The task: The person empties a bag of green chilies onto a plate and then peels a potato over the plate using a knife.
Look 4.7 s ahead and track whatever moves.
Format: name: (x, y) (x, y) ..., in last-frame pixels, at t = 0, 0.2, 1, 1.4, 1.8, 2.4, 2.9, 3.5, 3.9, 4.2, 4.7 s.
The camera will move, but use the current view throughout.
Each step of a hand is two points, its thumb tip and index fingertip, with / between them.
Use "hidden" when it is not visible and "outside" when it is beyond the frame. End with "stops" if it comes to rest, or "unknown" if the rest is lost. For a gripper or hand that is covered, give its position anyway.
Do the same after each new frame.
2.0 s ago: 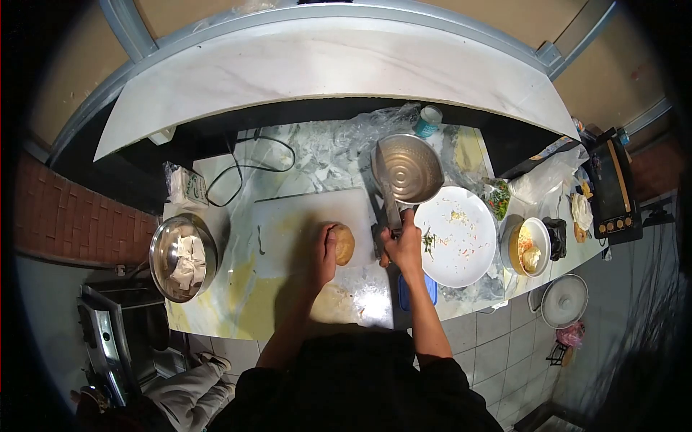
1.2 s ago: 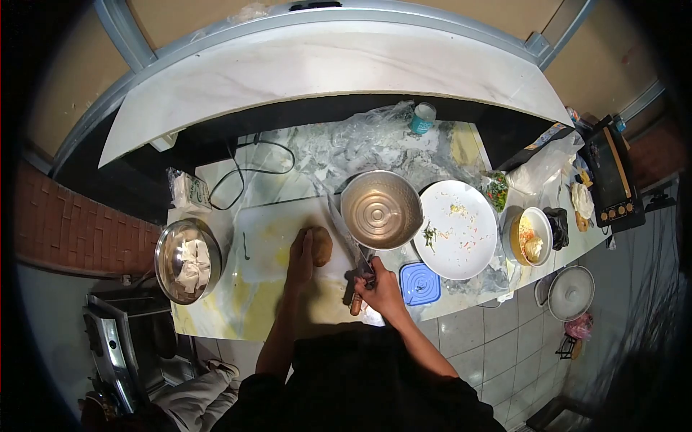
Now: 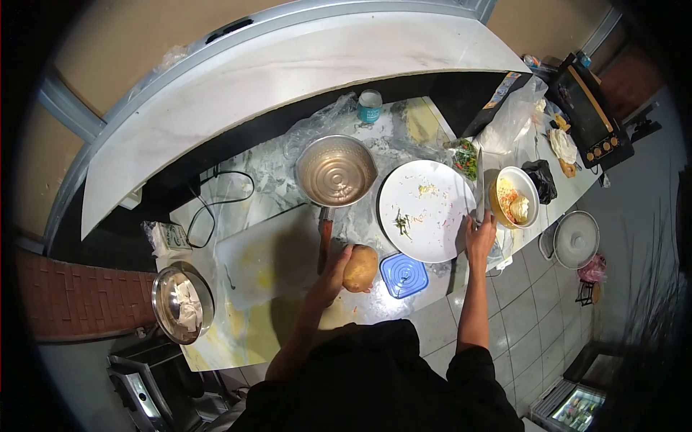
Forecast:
potato: (360, 268) (360, 261) (328, 241) (343, 239) (352, 252) (347, 252) (354, 257) (349, 254) (346, 254) (349, 254) (355, 257)
large kitchen knife: (480, 194) (473, 194) (455, 201) (450, 215) (427, 255) (430, 258) (494, 264) (434, 180) (441, 180) (511, 199) (502, 195)
large white plate: (427, 212) (427, 211) (403, 218) (396, 221) stops
square container with blue lid: (403, 274) (403, 274) (403, 274) (403, 274) (403, 293) (406, 294) (454, 289) (413, 213) (422, 197) (479, 214) (470, 210)
left hand: (347, 246)/(363, 248) (349, 240)/(359, 239) (310, 227)/(316, 223) (322, 222)/(342, 220) (336, 235)/(356, 241) (332, 235)/(353, 243) (341, 240)/(360, 246) (332, 239)/(352, 242) (329, 240)/(348, 239) (332, 238)/(353, 240) (341, 237)/(363, 242)
right hand: (469, 217)/(483, 211) (466, 217)/(480, 209) (445, 231)/(460, 216) (441, 240)/(455, 235) (417, 287)/(432, 282) (431, 287)/(437, 281) (478, 283)/(479, 280) (431, 208)/(438, 203) (437, 204)/(439, 199) (491, 215)/(495, 220) (487, 214)/(497, 209)

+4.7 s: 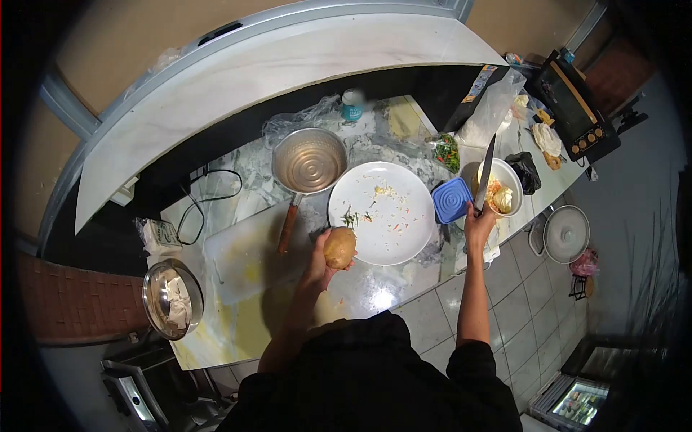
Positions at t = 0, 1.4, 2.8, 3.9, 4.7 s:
potato: (339, 247) (368, 229) (376, 226) (376, 218) (377, 224)
large kitchen knife: (483, 185) (382, 217) (386, 210) (405, 203) (394, 209)
left hand: (325, 227)/(347, 232) (360, 210)/(363, 211) (370, 210)/(369, 211) (368, 203)/(368, 207) (368, 210)/(371, 212)
right hand: (470, 204)/(479, 198) (386, 231)/(391, 235) (388, 221)/(387, 226) (403, 216)/(403, 223) (394, 219)/(395, 228)

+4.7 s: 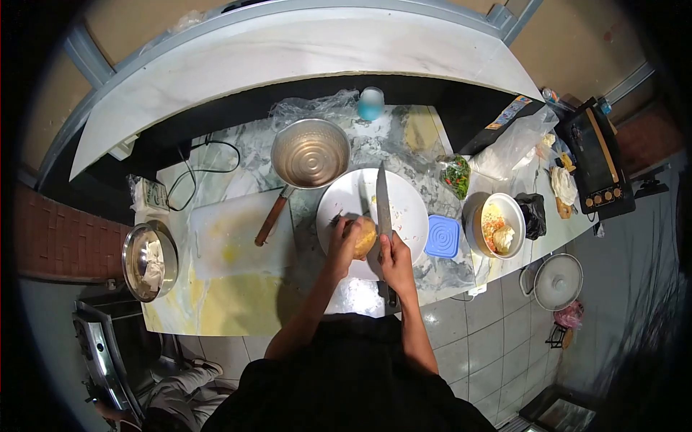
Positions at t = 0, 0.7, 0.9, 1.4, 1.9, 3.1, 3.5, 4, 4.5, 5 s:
left hand: (358, 220)/(361, 221) (359, 217)/(365, 226) (365, 220)/(367, 229) (365, 220)/(368, 227) (368, 221)/(367, 230) (347, 215)/(352, 220) (347, 219)/(353, 226) (365, 228)/(358, 225) (370, 241)/(354, 215) (359, 243)/(354, 221)

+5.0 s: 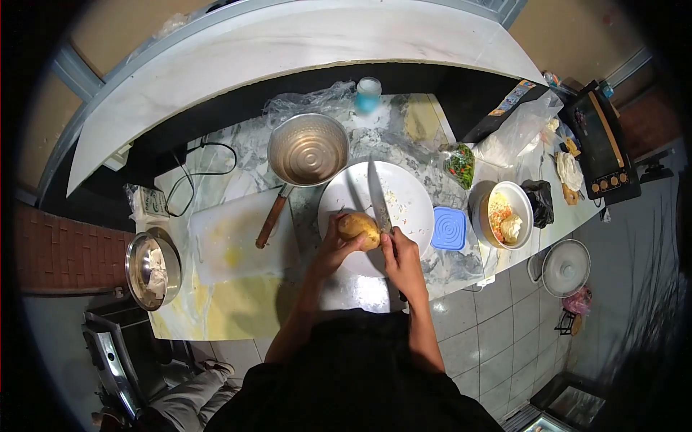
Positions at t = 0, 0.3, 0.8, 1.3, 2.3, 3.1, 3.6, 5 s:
left hand: (362, 240)/(356, 218) (361, 232)/(353, 210) (361, 225)/(348, 215) (355, 223)/(345, 217) (358, 215)/(354, 207) (366, 223)/(357, 216) (364, 222)/(356, 217) (360, 219)/(364, 216)
right hand: (384, 237)/(389, 241) (382, 238)/(387, 244) (376, 243)/(381, 250) (376, 246)/(377, 253) (383, 236)/(379, 244) (382, 235)/(378, 224) (383, 235)/(380, 226) (389, 235)/(385, 242)

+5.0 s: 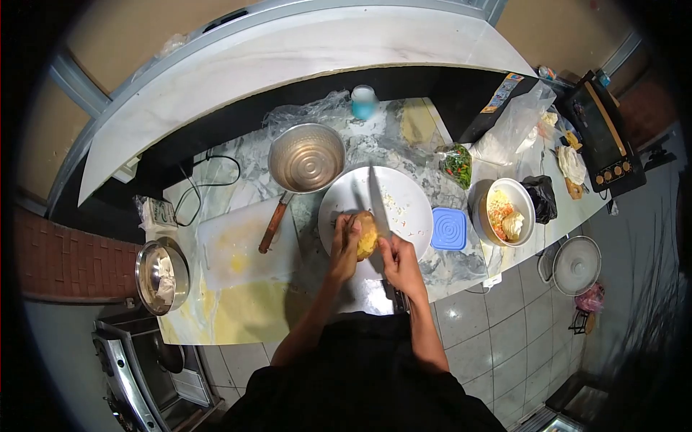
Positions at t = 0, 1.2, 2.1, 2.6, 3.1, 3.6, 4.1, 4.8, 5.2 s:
potato: (363, 234) (368, 241) (365, 242) (364, 241) (359, 248) stops
large kitchen knife: (383, 226) (391, 224) (384, 227) (382, 227) (369, 234) (365, 239) (376, 228) (374, 235) (373, 234)
right hand: (384, 236)/(382, 243) (386, 235)/(382, 245) (386, 241)/(381, 255) (387, 240)/(384, 238) (373, 251)/(374, 248) (372, 253)/(374, 253) (380, 243)/(384, 253) stops

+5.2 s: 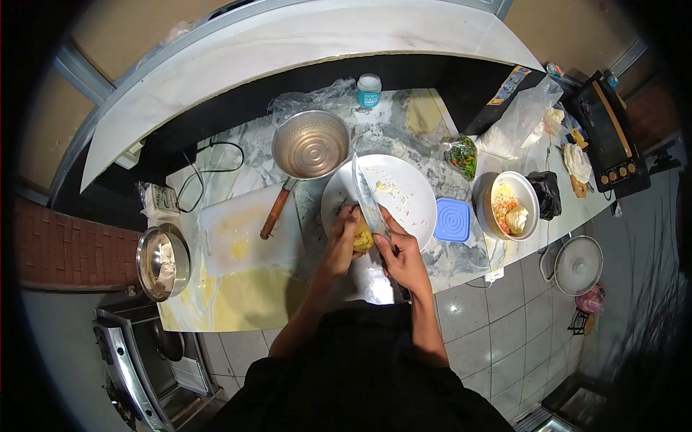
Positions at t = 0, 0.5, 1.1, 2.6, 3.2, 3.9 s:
large kitchen knife: (376, 221) (382, 216) (377, 222) (398, 214) (380, 220) (382, 221)
left hand: (352, 211)/(366, 208) (349, 215)/(361, 212) (347, 211)/(363, 210) (338, 207)/(369, 212) (345, 210)/(358, 212) (349, 210)/(360, 221)
right hand: (380, 234)/(377, 242) (381, 235)/(378, 238) (380, 235)/(380, 250) (395, 227)/(390, 222) (383, 239)/(384, 217) (384, 237)/(386, 223)

